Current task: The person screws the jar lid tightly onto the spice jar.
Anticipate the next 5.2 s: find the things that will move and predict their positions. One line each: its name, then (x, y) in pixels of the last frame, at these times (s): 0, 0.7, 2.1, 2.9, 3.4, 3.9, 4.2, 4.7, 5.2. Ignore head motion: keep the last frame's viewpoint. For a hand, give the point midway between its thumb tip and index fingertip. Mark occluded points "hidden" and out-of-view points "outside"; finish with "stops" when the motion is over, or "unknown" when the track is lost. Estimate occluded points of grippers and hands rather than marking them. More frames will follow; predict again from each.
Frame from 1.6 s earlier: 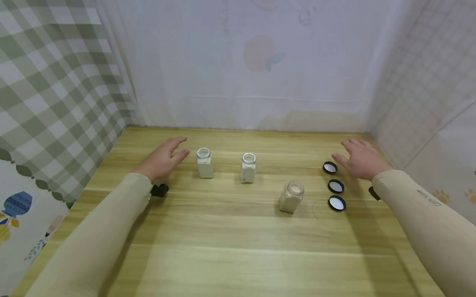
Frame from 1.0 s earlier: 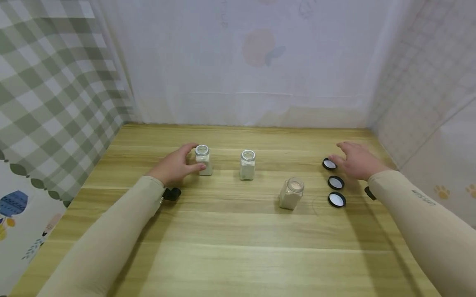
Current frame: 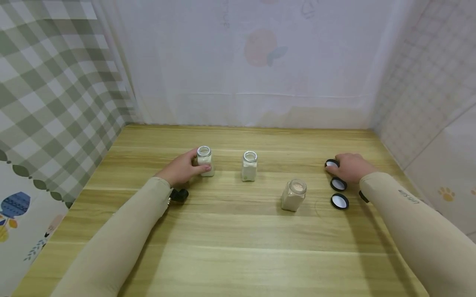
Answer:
black jar lid with white liner: (332, 164) (330, 162) (304, 141) (274, 133) (260, 133) (248, 133) (240, 135) (228, 143) (221, 148)
right hand: (339, 168) (337, 165) (308, 146) (278, 138) (264, 136) (254, 137) (246, 139) (233, 147) (226, 151)

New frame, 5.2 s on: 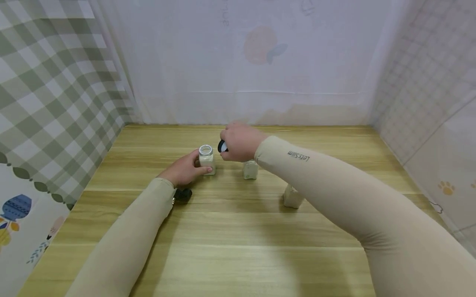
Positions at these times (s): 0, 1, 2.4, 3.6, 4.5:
black jar lid with white liner: (222, 147) (215, 149) (205, 149) stops
right hand: (228, 150) (222, 151) (211, 156) stops

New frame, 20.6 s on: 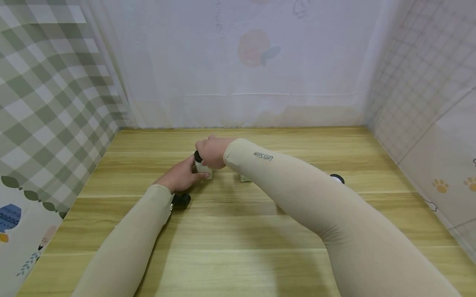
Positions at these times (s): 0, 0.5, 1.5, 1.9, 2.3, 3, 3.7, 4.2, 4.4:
left hand: (212, 164) (212, 165) (211, 168) (202, 156) (210, 148) (251, 159) (251, 167) (252, 173) (252, 173)
right hand: (205, 158) (204, 131) (324, 159) (341, 175) (339, 181) stops

